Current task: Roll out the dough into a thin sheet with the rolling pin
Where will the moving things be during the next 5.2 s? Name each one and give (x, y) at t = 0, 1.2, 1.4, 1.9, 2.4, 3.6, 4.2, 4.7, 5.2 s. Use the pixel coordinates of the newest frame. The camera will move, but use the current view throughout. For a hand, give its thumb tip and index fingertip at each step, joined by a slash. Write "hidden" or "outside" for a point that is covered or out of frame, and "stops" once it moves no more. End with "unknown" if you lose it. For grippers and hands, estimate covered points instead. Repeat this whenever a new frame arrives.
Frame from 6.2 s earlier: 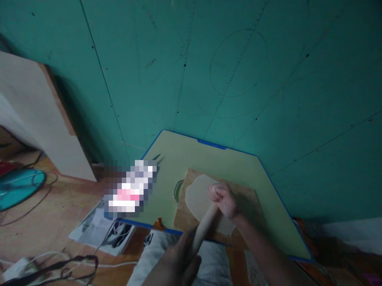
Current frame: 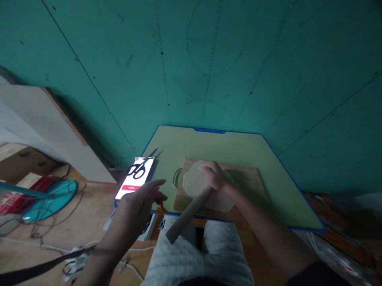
wooden rolling pin: hidden (235, 204) (246, 195) (238, 202) (236, 194) (239, 199) (238, 199) (239, 199) (238, 189)
left hand: (156, 189)/(165, 183) (223, 184)/(222, 178) (231, 177)/(231, 166) (229, 198)/(224, 179) (225, 175)/(222, 173) (221, 181)/(220, 174) (222, 181)/(220, 174) (221, 181)/(219, 172) (225, 169)/(224, 157)

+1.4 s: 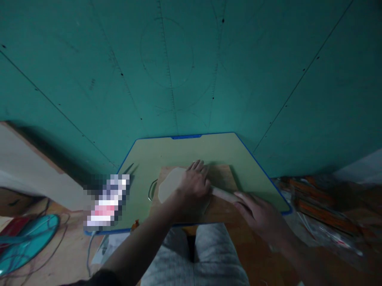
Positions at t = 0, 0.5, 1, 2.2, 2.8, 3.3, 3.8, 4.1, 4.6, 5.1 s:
wooden rolling pin: (222, 194) (214, 202) (213, 195) (216, 199) (214, 199) (215, 199) (215, 189) (212, 194) (205, 201) (195, 242)
left hand: (207, 179)/(207, 168) (204, 200)/(200, 183) (199, 178)/(199, 177) (196, 185)/(197, 178) (197, 185)/(197, 178) (196, 185)/(196, 177) (201, 172)/(199, 161) (198, 182)/(196, 171) (194, 200)/(190, 181) (192, 191)/(196, 183)
right hand: (236, 203)/(230, 196) (224, 203)/(222, 191) (223, 203)/(218, 192) (232, 195)/(227, 186) (274, 182)/(271, 184) (273, 190)/(266, 180) (222, 191)/(221, 182) (217, 204)/(217, 187) (222, 221)/(214, 197) (198, 285)/(198, 256)

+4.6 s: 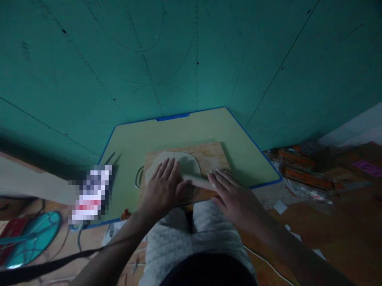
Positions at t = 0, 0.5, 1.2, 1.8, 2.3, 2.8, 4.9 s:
wooden rolling pin: (197, 182) (189, 221) (196, 219) (191, 216) (193, 209) (197, 212) (155, 210)
left hand: (186, 182)/(180, 164) (182, 173)/(187, 166) (223, 165)/(217, 159) (207, 163)/(207, 155) (211, 161)/(210, 152) (223, 163)/(220, 156) unknown
right hand: (215, 198)/(205, 177) (195, 256)/(194, 231) (184, 242)/(187, 255) (172, 244)/(163, 238) (170, 235)/(163, 229) unknown

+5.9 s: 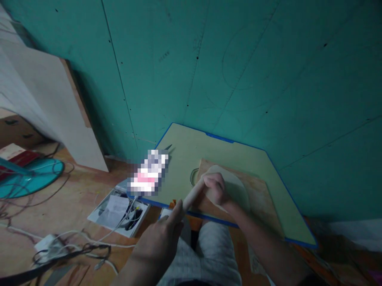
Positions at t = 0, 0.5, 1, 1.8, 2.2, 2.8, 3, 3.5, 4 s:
wooden rolling pin: (189, 199) (182, 197) (178, 190) (229, 203) (220, 194) (219, 191) (218, 190) (212, 174) (212, 175)
left hand: (173, 225)/(182, 203) (162, 218)/(166, 210) (163, 212)/(165, 206) (204, 209)/(212, 199) (206, 197)/(212, 186) (213, 193)/(218, 186) (218, 193)/(220, 183) (215, 172)/(209, 165) (217, 166)/(213, 158)
right hand: (204, 176)/(215, 186) (195, 163)/(200, 173) (229, 192)/(226, 179) (261, 184)/(265, 198) (240, 174)/(245, 182) (252, 175)/(255, 184) (248, 177)/(254, 187) (223, 160)/(230, 167) (226, 167)/(232, 175)

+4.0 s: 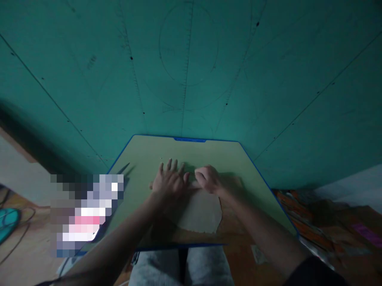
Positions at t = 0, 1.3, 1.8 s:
wooden rolling pin: (182, 185) (185, 174) (186, 180)
left hand: (187, 174)/(184, 164) (185, 159)/(184, 159) (184, 171)/(182, 165)

